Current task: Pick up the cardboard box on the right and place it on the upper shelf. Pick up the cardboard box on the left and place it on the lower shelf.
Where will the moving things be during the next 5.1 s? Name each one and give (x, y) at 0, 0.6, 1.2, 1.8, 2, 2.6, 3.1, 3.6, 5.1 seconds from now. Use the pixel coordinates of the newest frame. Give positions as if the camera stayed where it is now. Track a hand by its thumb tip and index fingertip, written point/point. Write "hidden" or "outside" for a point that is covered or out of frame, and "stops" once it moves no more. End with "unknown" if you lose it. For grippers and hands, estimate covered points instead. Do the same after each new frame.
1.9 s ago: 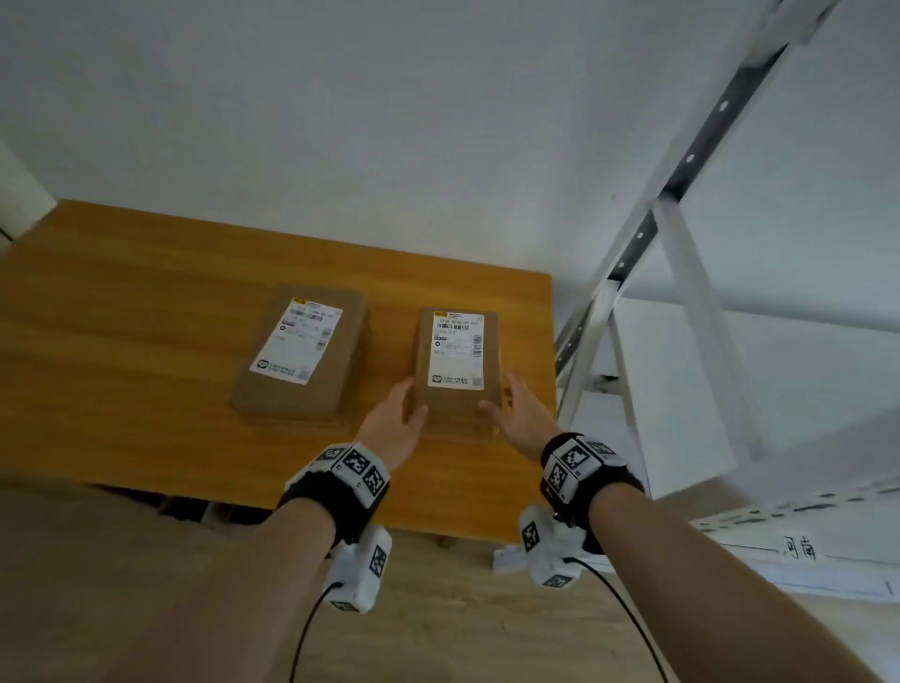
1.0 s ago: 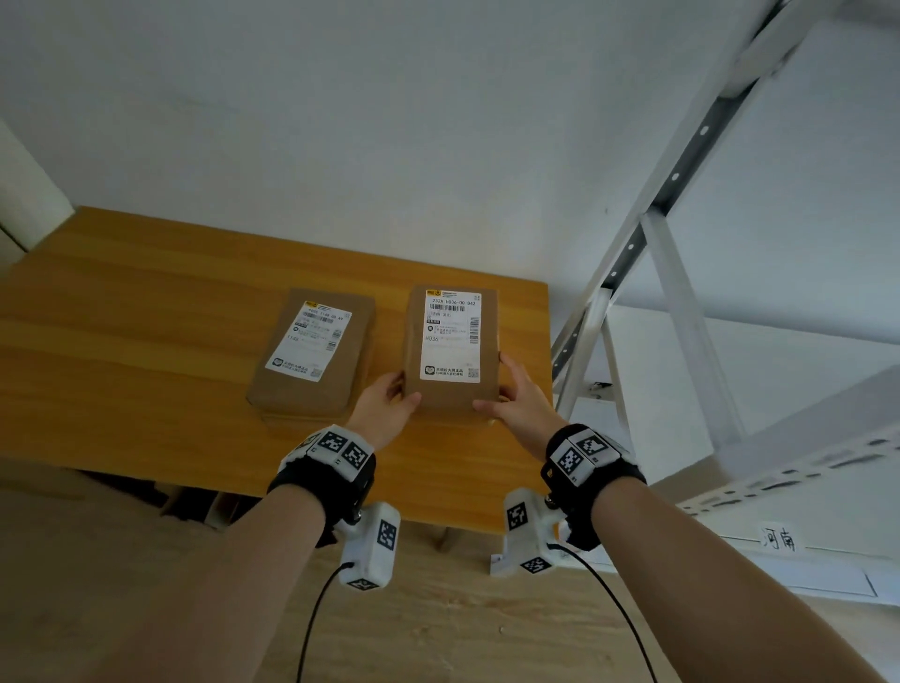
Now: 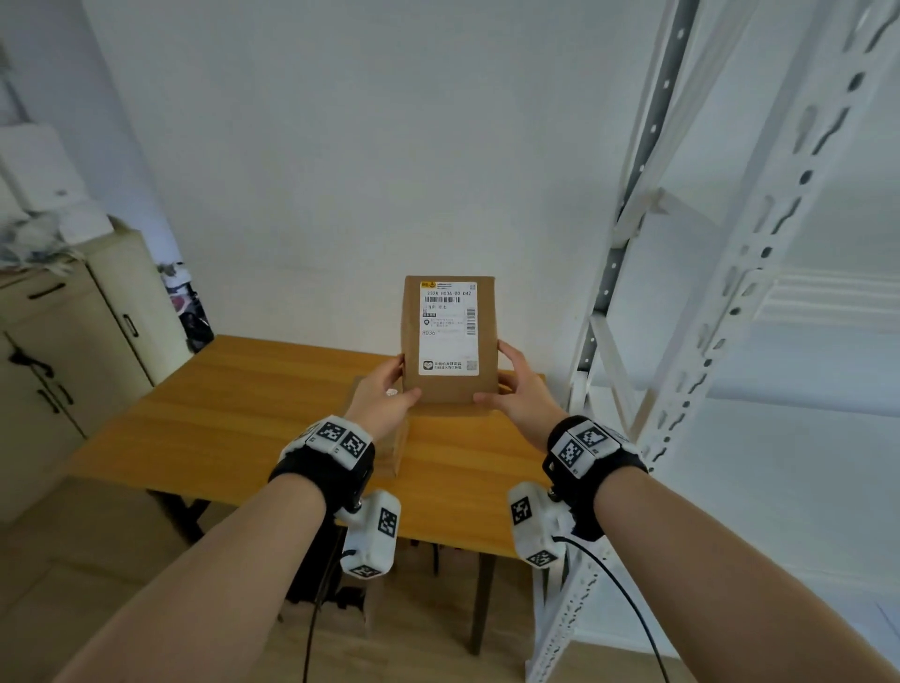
small cardboard box with white label: (450, 342) (540, 435) outside outside outside outside outside outside outside
left hand: (422, 394)/(413, 352) (516, 536)/(478, 454) outside outside outside outside outside outside outside
right hand: (473, 402)/(493, 344) (580, 539)/(597, 429) outside outside outside outside outside outside outside

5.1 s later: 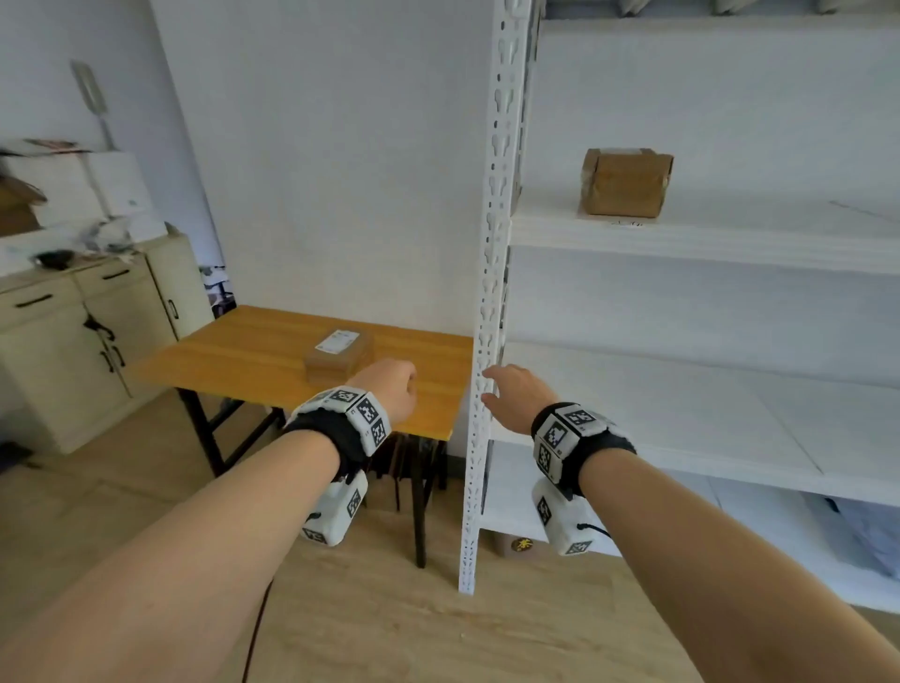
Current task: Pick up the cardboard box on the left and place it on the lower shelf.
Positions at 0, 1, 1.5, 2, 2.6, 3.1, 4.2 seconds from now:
larger cardboard box with tilted white label: (339, 356) (339, 356) (339, 356) (339, 349) (339, 321) (332, 269) (339, 271)
left hand: (414, 381)/(416, 371) (286, 340)/(292, 341) (310, 348)/(315, 341) (317, 351)/(318, 348) (312, 328)/(311, 321) (299, 292)/(299, 272) (300, 304)/(298, 273)
right hand: (489, 393)/(486, 377) (338, 348)/(343, 343) (339, 351)/(348, 346) (337, 355)/(361, 349) (335, 333)/(358, 325) (328, 298)/(356, 277) (343, 311)/(374, 280)

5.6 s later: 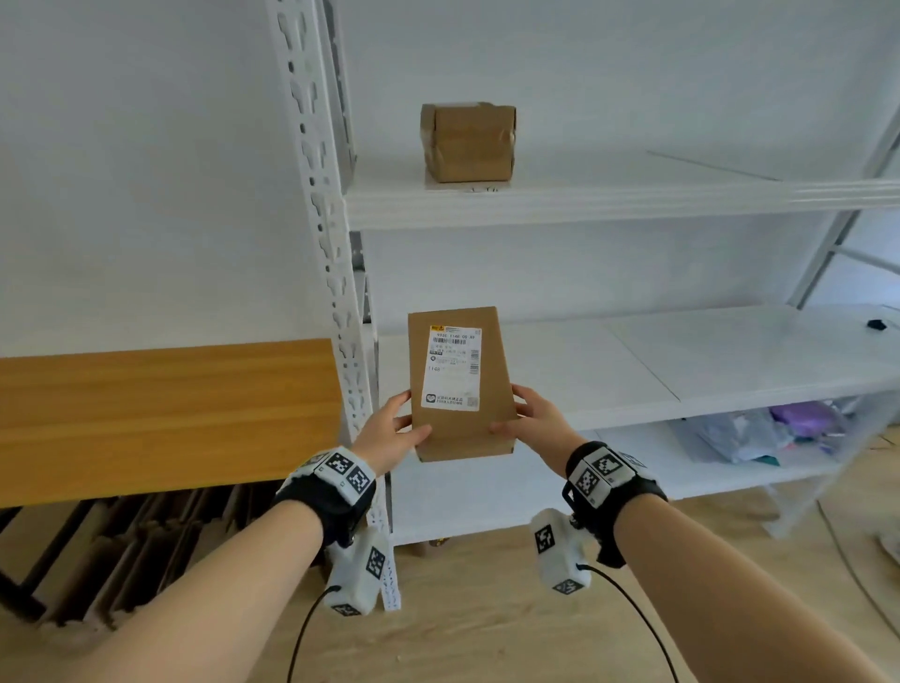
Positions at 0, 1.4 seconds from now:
larger cardboard box with tilted white label: (460, 383) (456, 358)
left hand: (432, 426)/(412, 388) (437, 374)/(430, 365)
right hand: (491, 430)/(500, 390) (475, 377)/(481, 367)

